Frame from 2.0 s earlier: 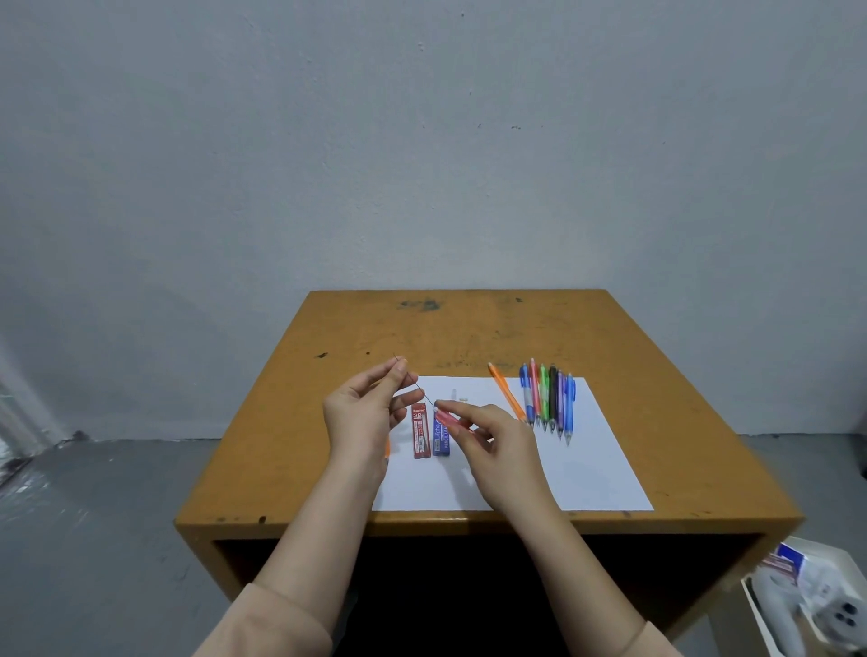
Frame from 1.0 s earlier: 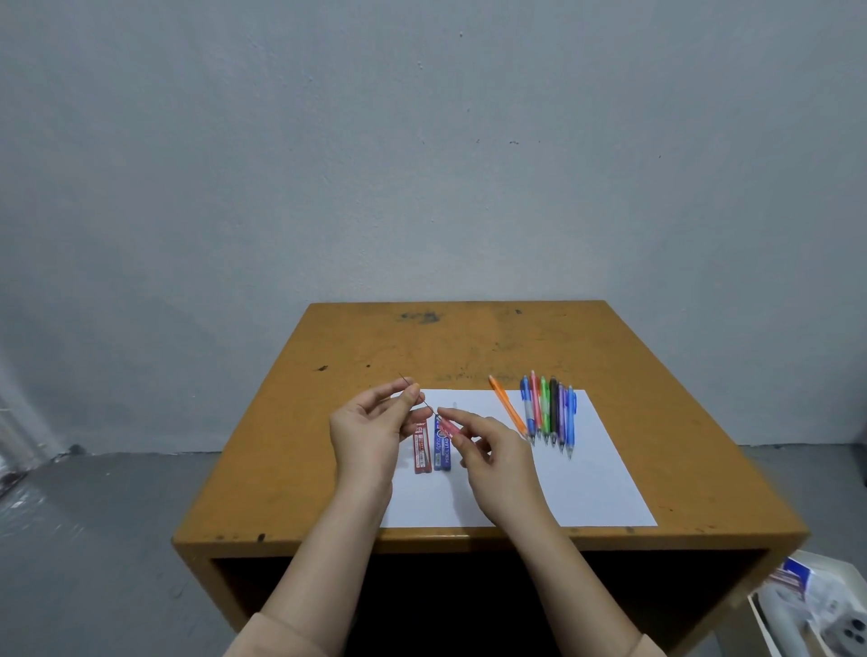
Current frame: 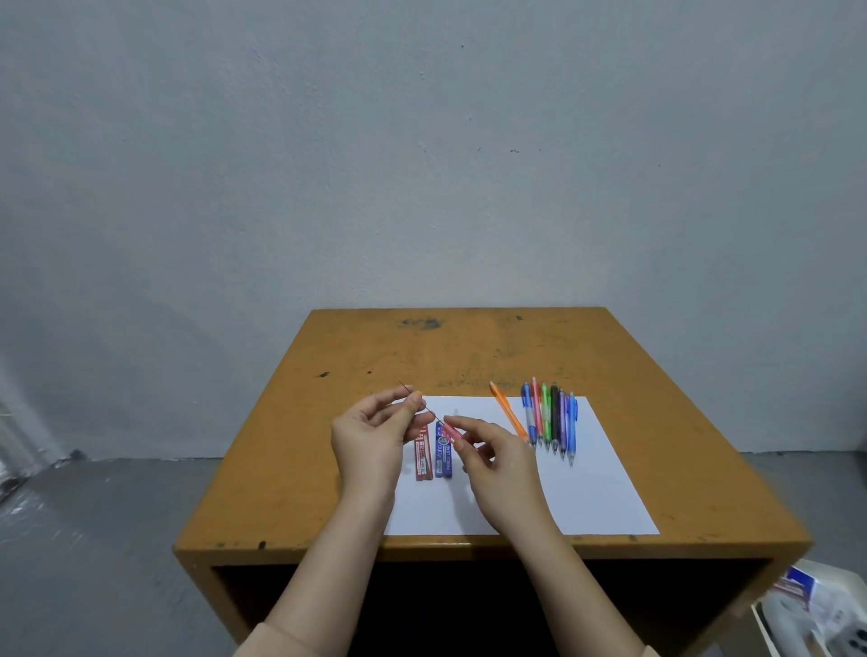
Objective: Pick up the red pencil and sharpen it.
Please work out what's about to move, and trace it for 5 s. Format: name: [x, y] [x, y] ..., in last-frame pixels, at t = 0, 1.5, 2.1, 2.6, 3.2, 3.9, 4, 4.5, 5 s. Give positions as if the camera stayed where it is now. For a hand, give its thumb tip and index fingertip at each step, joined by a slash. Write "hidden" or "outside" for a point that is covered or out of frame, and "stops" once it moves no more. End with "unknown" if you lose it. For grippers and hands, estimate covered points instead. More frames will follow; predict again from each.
red mechanical pencil: [452, 435] [459, 400] [469, 393] [427, 408] [402, 415] [402, 419] [404, 419] [412, 420] [416, 420]
small white pencil eraser: hidden hidden hidden [465, 416] [465, 416] [464, 414] [463, 412] [459, 391] [453, 395]
left hand: [419, 396]/[415, 390] [445, 402]/[439, 375] [464, 412]/[459, 392] [424, 418]/[425, 407] [396, 426]/[396, 415] [399, 430]/[397, 416] [401, 430]/[400, 417] [407, 434]/[406, 420] [412, 433]/[408, 421]
right hand: [455, 432]/[447, 408] [458, 399]/[450, 382] [480, 378]/[483, 366] [485, 384]/[488, 369] [481, 404]/[472, 394] [474, 411]/[464, 417] [474, 409]/[464, 414] [470, 391]/[459, 393] [465, 394]/[454, 395]

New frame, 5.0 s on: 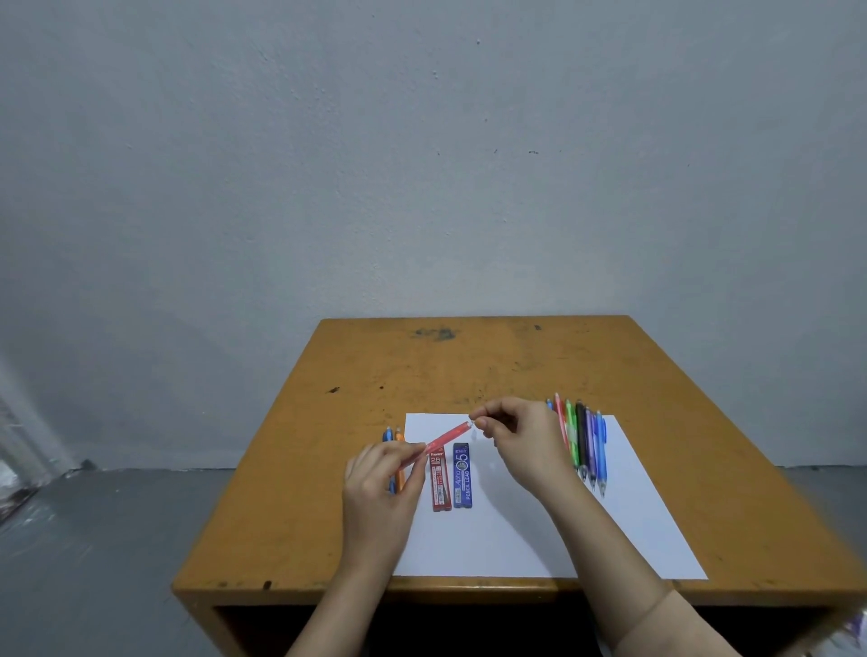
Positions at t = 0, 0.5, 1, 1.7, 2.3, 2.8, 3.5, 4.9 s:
clear pencil cap: hidden hidden hidden [472, 433] [472, 406] [469, 407] [469, 409] [463, 413]
right hand: [485, 416]/[473, 418] [480, 421]/[468, 418] [481, 414]/[470, 398] [475, 435]/[465, 425] [477, 413]/[470, 399] [475, 414]/[469, 399] [473, 413]/[468, 399] [463, 417]/[460, 401]

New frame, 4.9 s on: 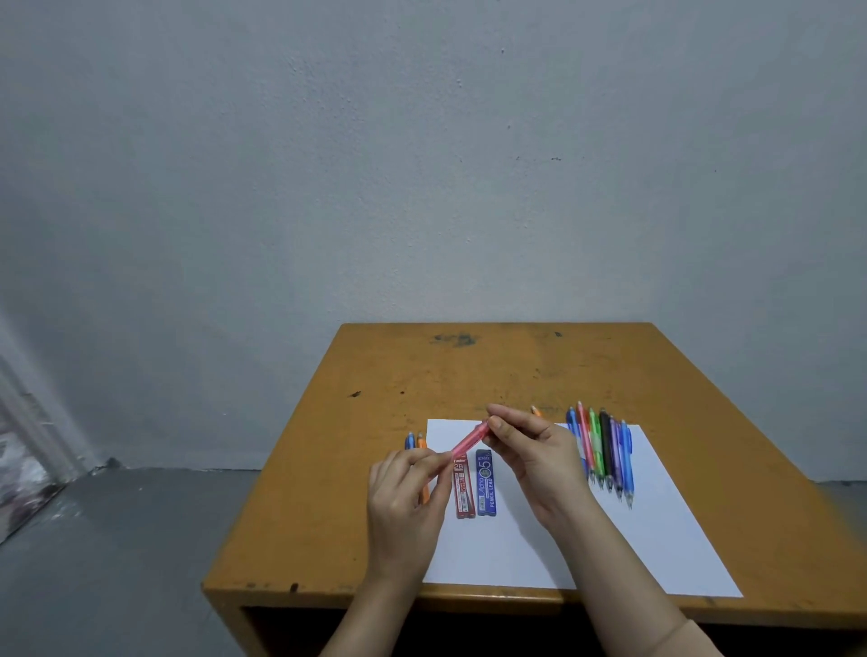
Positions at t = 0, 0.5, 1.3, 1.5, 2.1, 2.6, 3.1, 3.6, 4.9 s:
red mechanical pencil: [458, 451] [460, 449] [499, 413] [500, 409] [516, 394] [517, 394] [517, 391] [518, 383] [489, 395]
clear pencil cap: [489, 420] [491, 416] [534, 372] [547, 366] hidden hidden hidden [564, 337] [494, 349]
left hand: [455, 466]/[450, 455] [454, 467]/[450, 454] [472, 437]/[468, 470] [423, 412]/[472, 455] [420, 394]/[484, 437] [423, 393]/[486, 437] [426, 392]/[489, 435] [471, 406]/[485, 412] [416, 453]/[404, 426]
right hand: [488, 424]/[485, 408] [483, 425]/[470, 416] [530, 368]/[509, 377] [546, 355]/[534, 377] [554, 348]/[556, 370] [557, 352]/[561, 370] [560, 343]/[559, 364] [565, 326]/[546, 343] [484, 379]/[490, 346]

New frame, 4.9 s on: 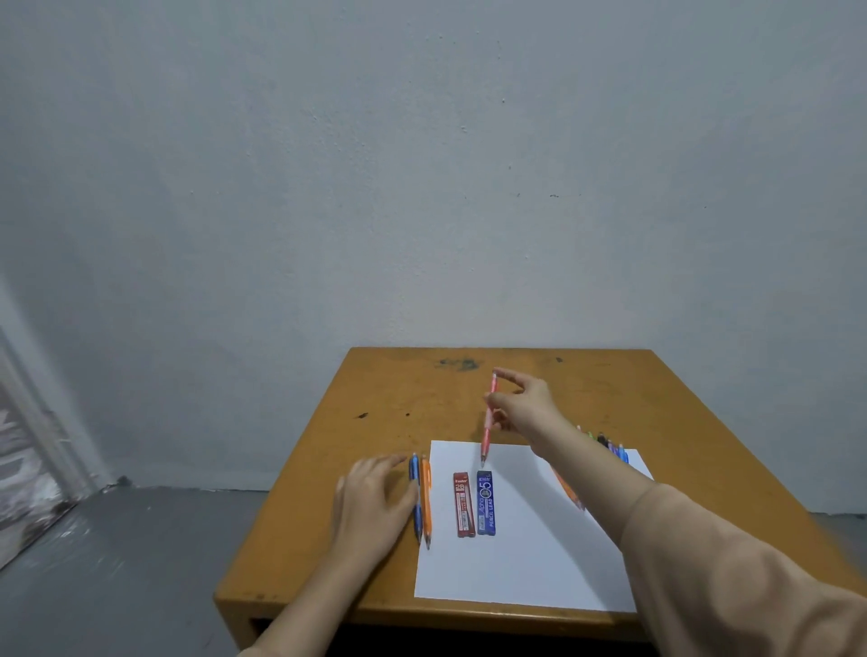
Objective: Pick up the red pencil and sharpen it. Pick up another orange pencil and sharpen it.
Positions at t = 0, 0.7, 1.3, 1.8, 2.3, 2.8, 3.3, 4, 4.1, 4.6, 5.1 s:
red mechanical pencil: [489, 417] [547, 446] [565, 464] stops
orange mechanical pencil: [427, 499] [427, 499] [427, 499] [427, 499] [427, 499] [427, 499] [411, 482] [418, 468] [420, 462] [449, 459] [503, 501]
clear pencil cap: [424, 458] [424, 458] [424, 458] [424, 458] [424, 458] hidden hidden [431, 424] [435, 414] [482, 382] [527, 425]
left hand: [418, 472]/[408, 446] [400, 470]/[388, 443] [402, 471]/[389, 445] [402, 473]/[388, 446] [402, 472]/[388, 445] [401, 471]/[389, 445] [401, 472]/[389, 445] [401, 472]/[387, 446] [399, 472]/[386, 447] [420, 461]/[415, 436] [458, 469]/[456, 451]
right hand: [484, 402]/[491, 370] [538, 432]/[532, 409] [555, 436]/[549, 419] [553, 432]/[549, 423] [476, 432]/[469, 420] [419, 466]/[420, 440] [418, 473]/[419, 445] [429, 448]/[426, 422] [432, 441]/[430, 412] [471, 401]/[479, 375] [524, 421]/[524, 416]

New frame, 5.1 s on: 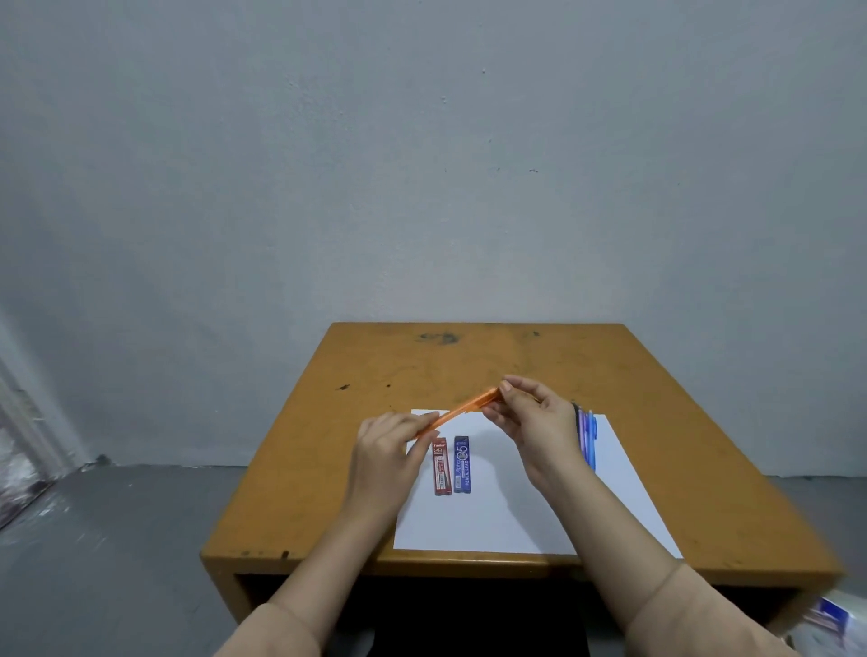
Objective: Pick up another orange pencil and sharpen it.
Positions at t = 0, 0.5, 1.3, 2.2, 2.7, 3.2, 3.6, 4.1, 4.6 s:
orange mechanical pencil: [459, 410] [432, 419] [395, 412] [405, 418] [410, 420] [401, 415] stops
clear pencil cap: [503, 389] [500, 382] [463, 411] [460, 418] stops
small white pencil eraser: hidden [471, 399] [429, 383] [440, 392] [447, 398] [473, 376] [472, 413] [466, 418] [464, 423]
left hand: [436, 430]/[435, 414] [401, 436]/[407, 424] [374, 436]/[373, 420] [383, 441]/[381, 424] [386, 446]/[386, 427] [378, 441]/[378, 425] stops
right hand: [499, 385]/[500, 380] [496, 381]/[492, 380] [471, 410]/[462, 405] [456, 395]/[450, 385] [450, 397]/[449, 397] [479, 374]/[477, 376] [478, 413]/[478, 418] [468, 419]/[471, 424] [469, 394]/[461, 384]

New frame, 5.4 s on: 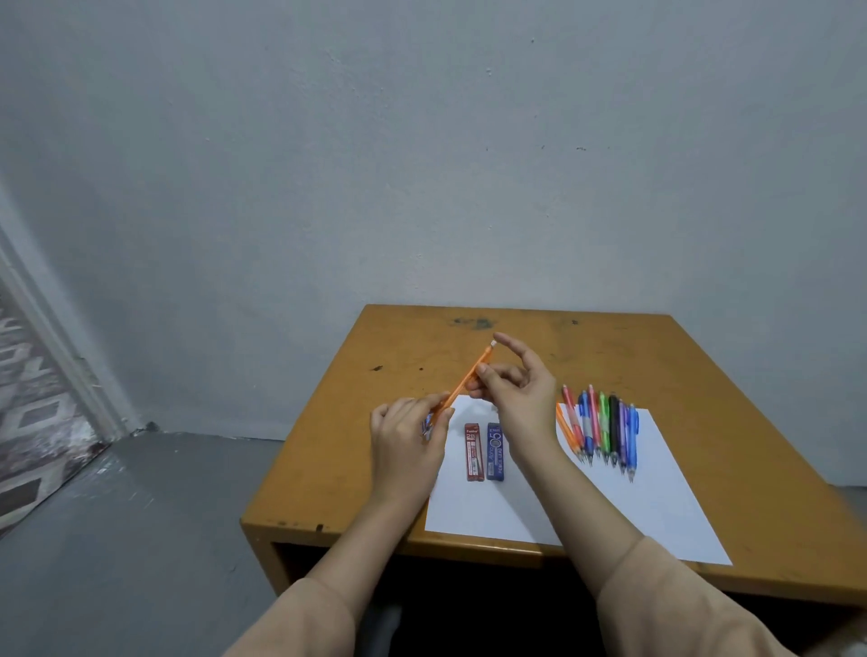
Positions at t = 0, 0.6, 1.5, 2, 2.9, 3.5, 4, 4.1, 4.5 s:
orange mechanical pencil: [463, 382] [515, 367] [516, 443] [516, 446] stops
left hand: [449, 407]/[448, 395] [434, 415]/[428, 404] [417, 428]/[396, 402] [419, 429]/[396, 406] [419, 429]/[397, 407] [419, 429]/[397, 406] [420, 429]/[397, 406] [420, 429]/[397, 406] [416, 427]/[403, 409]
right hand: [480, 366]/[492, 335] [526, 341]/[530, 312] [517, 414]/[511, 401] [518, 420]/[515, 410] [496, 427]/[492, 401] [487, 455]/[487, 408] [488, 444]/[482, 401] [487, 433]/[480, 405] [497, 419]/[488, 399]

